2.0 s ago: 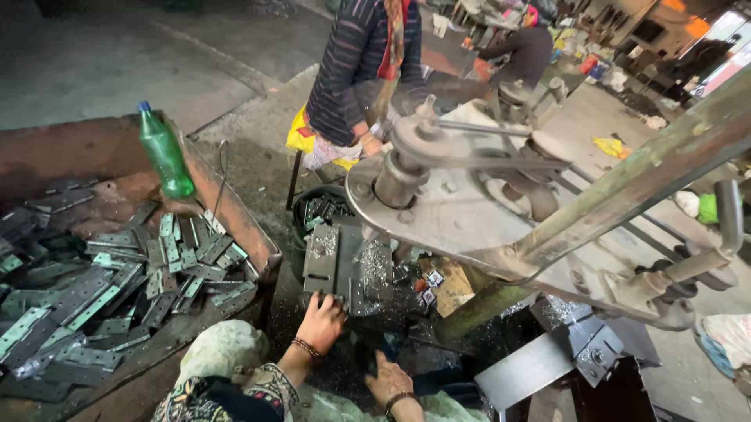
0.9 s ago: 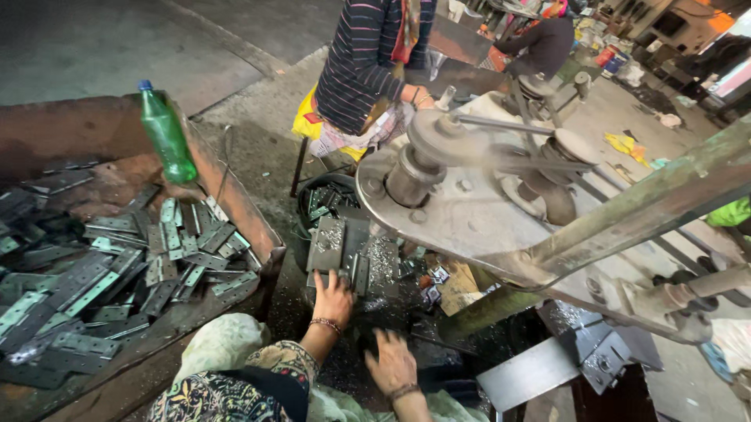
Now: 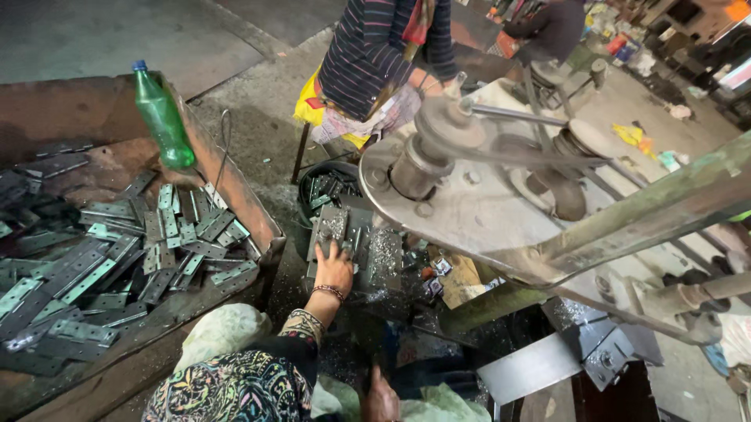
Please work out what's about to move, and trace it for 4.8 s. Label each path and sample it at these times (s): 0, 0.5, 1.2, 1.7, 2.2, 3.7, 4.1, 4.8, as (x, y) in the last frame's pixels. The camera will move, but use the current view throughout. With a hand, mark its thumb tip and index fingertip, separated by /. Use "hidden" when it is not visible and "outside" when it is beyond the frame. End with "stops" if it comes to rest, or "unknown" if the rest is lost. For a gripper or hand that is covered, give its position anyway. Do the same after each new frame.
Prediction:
dark machine lever handle: (365, 366) (369, 357) (364, 371) (387, 345) (394, 346) (363, 368) (367, 353) (367, 354)
steel hinge with holes: (351, 246) (352, 235) (350, 227) hidden hidden hidden hidden hidden
steel hinge with holes: (83, 332) (83, 332) (83, 332) (83, 332) (85, 333) (351, 239) stops
left hand: (350, 267)/(350, 257) (352, 256)/(351, 248) (359, 247)/(356, 241) (250, 250)/(244, 244) (89, 332)/(62, 321) (357, 278)/(355, 270) (350, 274)/(347, 268) (349, 256)/(350, 248)
right hand: (361, 385)/(379, 352) (369, 384)/(383, 347) (366, 387)/(377, 350) (386, 366)/(398, 334) (395, 365)/(404, 333) (359, 381)/(378, 350) (367, 379)/(382, 345) (367, 382)/(383, 348)

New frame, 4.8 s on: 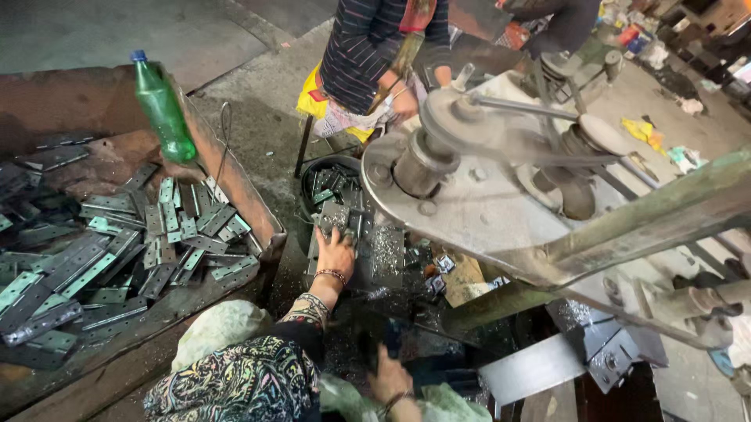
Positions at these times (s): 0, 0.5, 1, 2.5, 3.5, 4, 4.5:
dark machine lever handle: (368, 351) (369, 349) (367, 358) (356, 301) (361, 364) (364, 369) (369, 360)
steel hinge with holes: (353, 231) (354, 224) (355, 221) (347, 262) (349, 245) (352, 231) (355, 222)
left hand: (351, 253)/(352, 244) (354, 243)/(353, 235) (352, 246)/(352, 237) (348, 295)/(348, 278) (348, 270)/(350, 257) (351, 253)/(351, 243) (359, 238)/(358, 225)
right hand: (368, 379)/(384, 345) (370, 380)/(383, 346) (363, 381)/(379, 348) (359, 305)/(361, 283) (355, 376)/(376, 348) (358, 380)/(378, 346) (363, 381)/(380, 347)

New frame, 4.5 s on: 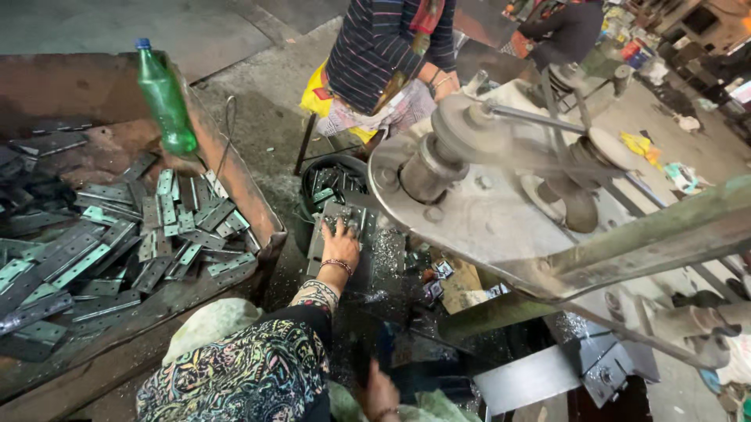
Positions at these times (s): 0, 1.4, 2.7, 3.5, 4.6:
dark machine lever handle: (363, 363) (394, 345) (362, 344) (355, 362) (359, 363)
steel hinge with holes: (356, 224) (114, 258) stops
shiny steel hinge with holes: (35, 312) (64, 312) (358, 246) (358, 238) (355, 235)
left hand: (360, 240)/(359, 227) (107, 308)/(108, 282) (350, 280)/(358, 263) (356, 279)/(356, 262) (352, 271)/(349, 264)
right hand: (356, 385)/(375, 351) (387, 362)/(399, 324) (361, 370)/(376, 339) (355, 384)/(371, 350) (351, 384)/(374, 354)

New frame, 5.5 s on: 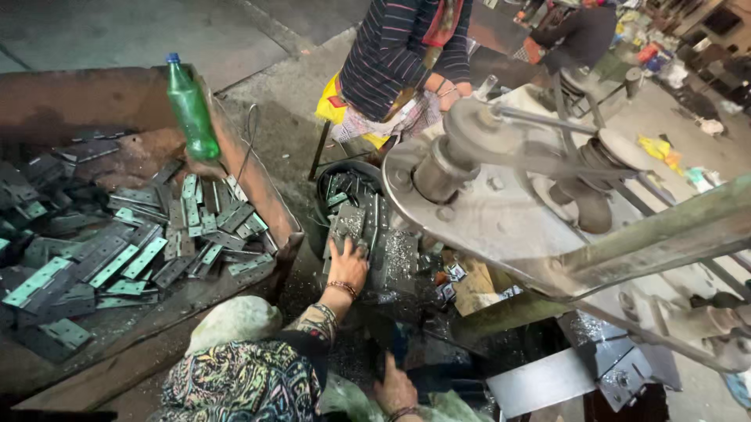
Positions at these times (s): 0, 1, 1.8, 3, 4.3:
shiny steel hinge with holes: (372, 227) (374, 229) (371, 227) (395, 277) (365, 261)
left hand: (367, 264)/(367, 254) (370, 246)/(370, 235) (368, 244)/(368, 237) (376, 264)/(378, 256) (363, 294)/(357, 289)
right hand: (375, 380)/(392, 347) (364, 387)/(385, 360) (360, 383)/(382, 353) (411, 286)/(416, 277) (381, 368)/(395, 340)

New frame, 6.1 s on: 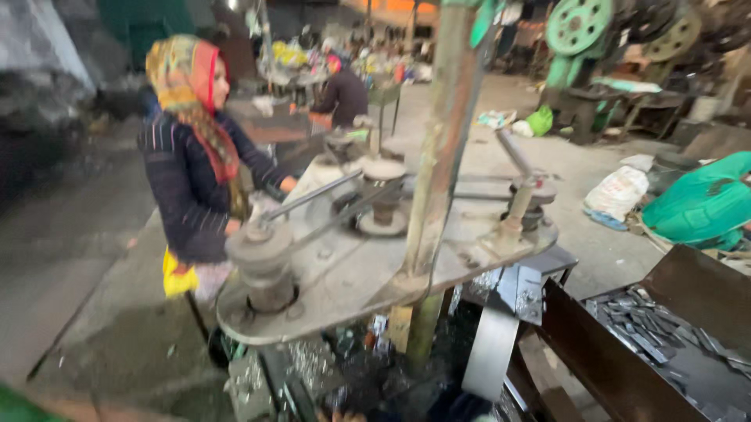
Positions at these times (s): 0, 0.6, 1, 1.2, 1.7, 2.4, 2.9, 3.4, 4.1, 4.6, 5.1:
dark machine lever handle: hidden outside outside outside outside outside outside outside outside (386, 419) outside
shiny steel hinge with holes: hidden (288, 389) (286, 386) (285, 381) (284, 385) (276, 368) (278, 372) (274, 362) hidden hidden hidden
left hand: outside/(296, 420) (304, 416)/(299, 417) (304, 410)/(298, 410) (304, 410)/(298, 411) (300, 415)/(295, 404) (293, 391)/(286, 380) (294, 401)/(288, 388) (288, 385)/(283, 376) outside outside outside
right hand: outside/(321, 409) outside outside outside outside outside outside outside outside/(361, 404) outside/(375, 408) outside/(370, 407)

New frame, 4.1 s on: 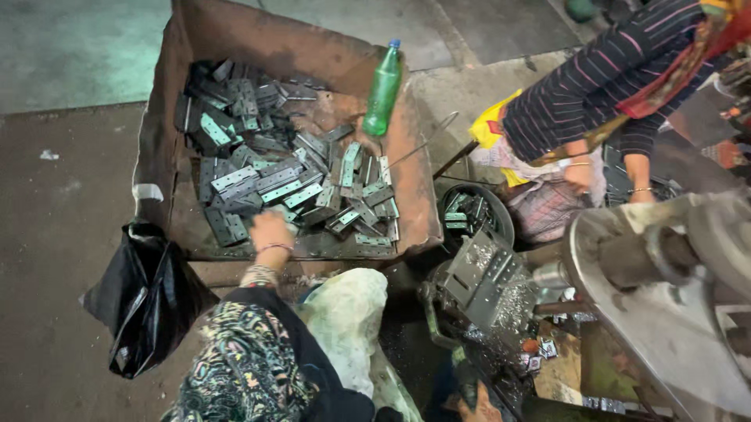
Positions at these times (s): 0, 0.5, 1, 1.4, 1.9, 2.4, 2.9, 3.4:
dark machine lever handle: (466, 380) (470, 386) (460, 382) (447, 375) (446, 372) (423, 388) (429, 385) (436, 378)
long steel hinge with holes: (236, 181) (236, 179) (251, 167) (436, 219) (486, 275) (483, 269) stops
left hand: (285, 223)/(281, 209) (233, 180)/(205, 163) (258, 184)/(252, 157) (417, 241)/(430, 233) (460, 322)/(468, 312) (456, 308)/(458, 297) (460, 294)/(472, 280) (470, 291)/(473, 280)
right hand: (453, 390)/(476, 358) (448, 393)/(473, 371) (448, 385)/(473, 365) (438, 397)/(462, 378) (435, 393)/(459, 374) (413, 389)/(449, 373) (418, 398)/(447, 378) (426, 400)/(451, 381)

